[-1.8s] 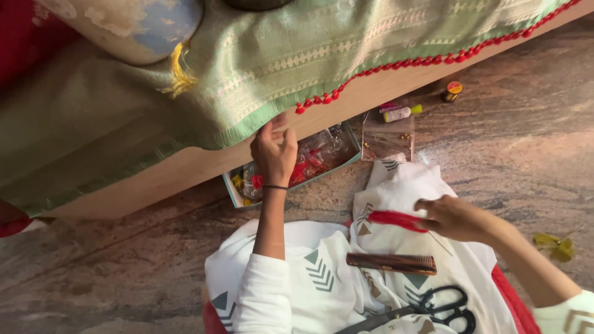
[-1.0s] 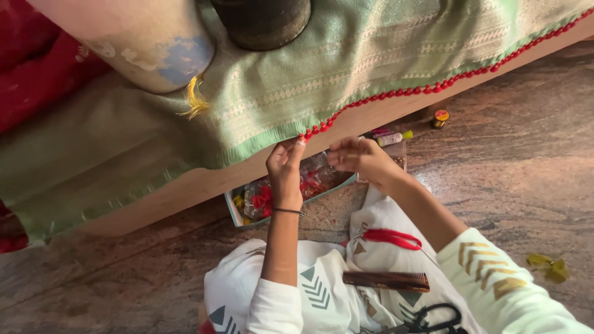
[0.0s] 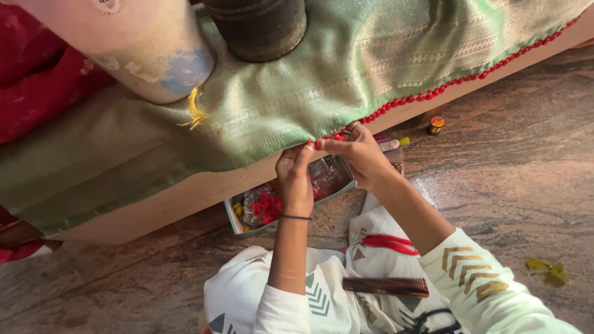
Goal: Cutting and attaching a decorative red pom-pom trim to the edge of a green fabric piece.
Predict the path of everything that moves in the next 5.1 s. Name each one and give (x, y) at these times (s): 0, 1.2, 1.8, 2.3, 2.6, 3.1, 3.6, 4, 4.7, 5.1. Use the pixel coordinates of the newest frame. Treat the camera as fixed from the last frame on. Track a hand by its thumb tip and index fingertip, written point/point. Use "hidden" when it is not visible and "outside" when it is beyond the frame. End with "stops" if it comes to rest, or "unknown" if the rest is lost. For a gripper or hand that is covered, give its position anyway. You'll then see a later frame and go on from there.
red thread bundle: (389, 242) (389, 242) (389, 242) (389, 242) (389, 242) (389, 242) (389, 242) (389, 242) (397, 238) (339, 209)
left hand: (308, 147)/(309, 140) (305, 144)/(310, 140) (305, 141)/(308, 137) (315, 146)/(317, 143) (315, 147)/(315, 144) (278, 149)/(316, 131) (313, 150)/(314, 138) (289, 144)/(286, 135) (293, 140)/(302, 139) (290, 154)/(298, 152)
right hand: (324, 144)/(328, 130) (351, 129)/(342, 125) (327, 150)/(331, 140) (411, 97)/(386, 102) (445, 81)/(435, 78) (475, 67)/(456, 62) (437, 118)/(432, 125) (442, 248)/(440, 234) (430, 261)/(434, 260) (387, 239)/(376, 240)

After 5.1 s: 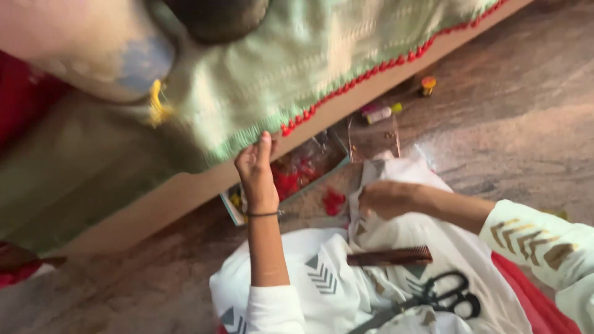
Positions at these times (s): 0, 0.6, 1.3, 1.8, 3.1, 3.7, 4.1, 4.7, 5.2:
green silk fabric with red trim: (265, 79) (263, 66) stops
red thread bundle: (334, 201) (334, 201) (295, 167) (279, 138) (358, 213) (290, 219) (346, 168) (461, 121) (498, 168)
brown comb: (390, 257) (390, 257) (390, 257) (390, 257) (390, 257) (390, 257) (381, 249) (403, 215) (441, 194)
long metal needle: hidden hidden hidden hidden (327, 151) (276, 186) (326, 155) (400, 111) hidden
left hand: (265, 138)/(273, 136) (268, 155)/(272, 151) (291, 152)/(293, 150) (308, 158)/(312, 151) (327, 170)/(331, 163) (281, 197)/(283, 193) (326, 166)/(332, 165) (401, 124)/(405, 124) (426, 201)/(431, 199)
right hand: (379, 211)/(369, 214) (346, 185)/(342, 183) (326, 187)/(330, 181) (322, 168)/(323, 162) (336, 142)/(337, 143) (335, 165)/(339, 156) (394, 246)/(393, 241) (428, 224)/(409, 213) (460, 204)/(456, 193)

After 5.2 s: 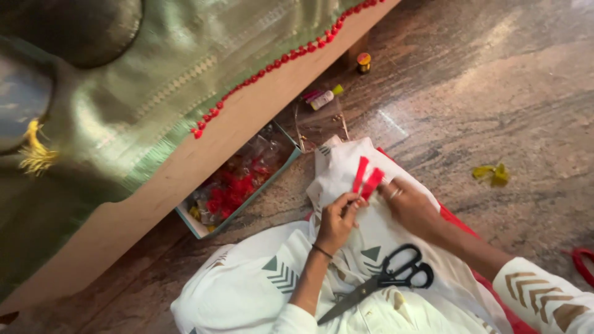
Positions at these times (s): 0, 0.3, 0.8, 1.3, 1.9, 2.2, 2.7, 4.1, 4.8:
red thread bundle: (367, 180) (360, 188) (353, 193) (350, 191) (326, 205) (275, 189) (247, 175) (202, 147) (202, 144)
brown comb: (376, 188) (378, 155) (366, 179) (371, 176) (325, 259) stops
long metal needle: hidden hidden hidden (328, 206) (294, 198) (261, 182) hidden (194, 156) (192, 154)
left hand: (356, 201)/(361, 198) (345, 209)/(350, 208) (336, 211)/(342, 210) (332, 217)/(337, 216) (298, 209)/(305, 208) (265, 186)/(265, 183) (183, 154)/(187, 149) (176, 159)/(187, 160) (180, 151)/(191, 154)
right hand: (390, 198)/(384, 188) (389, 174)/(389, 175) (380, 186)/(381, 183) (380, 191)/(376, 181) (345, 218)/(341, 213) (270, 178)/(266, 174) (226, 156)/(217, 148) (200, 158)/(197, 157) (200, 158)/(197, 155)

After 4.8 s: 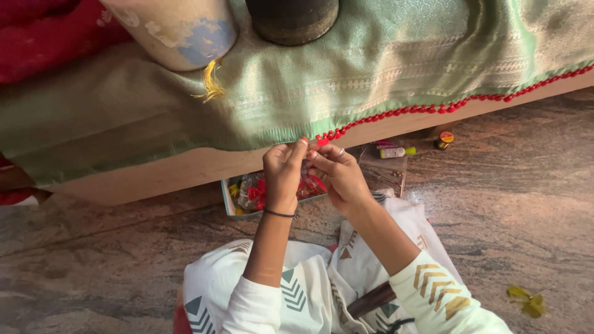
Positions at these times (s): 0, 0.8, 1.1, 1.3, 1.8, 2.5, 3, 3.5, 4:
green silk fabric with red trim: (307, 91) (308, 95) (307, 94) (307, 94) (306, 87) (312, 92) (315, 90) (317, 88) (321, 89)
red thread bundle: (322, 144) (318, 179) (312, 178) (318, 169) (303, 152) (316, 162) (315, 167) (314, 160) (325, 99)
long metal needle: (309, 148) (308, 149) (308, 148) (306, 148) (314, 136) (316, 125) (317, 123) (319, 117) (346, 44)
left hand: (302, 140)/(307, 147) (299, 142)/(305, 149) (300, 142)/(302, 147) (299, 141)/(304, 140) (308, 149)/(293, 134) (312, 138)/(319, 137) (310, 140)/(320, 137) (307, 139)/(321, 133) (310, 135)/(324, 134)
right hand: (314, 154)/(312, 150) (313, 154)/(311, 150) (321, 155)/(326, 149) (325, 146)/(328, 140) (321, 133)/(322, 128) (323, 113)/(321, 108) (322, 106)/(322, 104) (329, 93)/(328, 93) (354, 20)/(359, 19)

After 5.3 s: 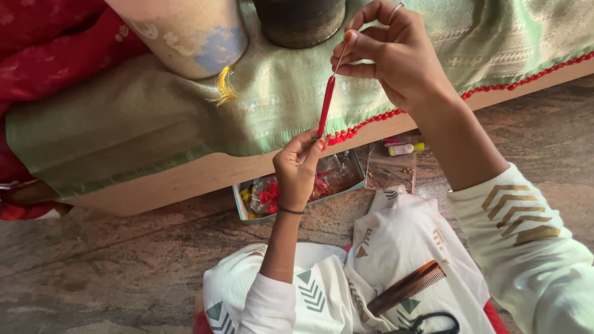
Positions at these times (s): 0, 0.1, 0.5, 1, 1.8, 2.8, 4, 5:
red thread bundle: (326, 108) (326, 109) (326, 142) (321, 171) (322, 168) (337, 170) (321, 163) (326, 167)
long metal needle: (341, 57) (340, 58) hidden hidden (349, 206) stops
left hand: (320, 143)/(320, 130) (320, 144)/(320, 131) (317, 145)/(317, 131) (314, 146)/(296, 148) (307, 156)/(292, 146) (307, 143)/(326, 153) (316, 149)/(325, 148) (314, 152)/(320, 146)
right hand: (348, 34)/(353, 31) (348, 35)/(355, 32) (363, 124)/(360, 121) (334, 226)/(333, 220) (320, 143)/(316, 154) (348, 164)/(331, 176) (323, 186)/(316, 192) (325, 147)/(320, 155)

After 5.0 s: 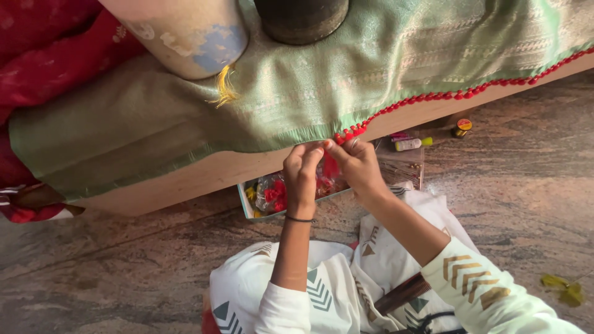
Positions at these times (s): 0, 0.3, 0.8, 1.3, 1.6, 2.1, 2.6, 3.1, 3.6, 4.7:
red thread bundle: (329, 165) (326, 165) (331, 155) (320, 163) (322, 167) (325, 160) (326, 163) (325, 176) (327, 164) hidden
brown comb: (403, 293) (403, 293) (407, 295) (350, 176) (339, 158) (392, 166) (378, 173) (391, 303) stops
right hand: (329, 145)/(324, 153) (325, 152)/(319, 154) (390, 282)/(392, 271) (366, 176)/(353, 163) (359, 160)/(340, 145) (354, 146)/(351, 152) (350, 166)/(341, 165) (367, 236)/(355, 226) (329, 149)/(323, 156) (286, 99)/(283, 92)

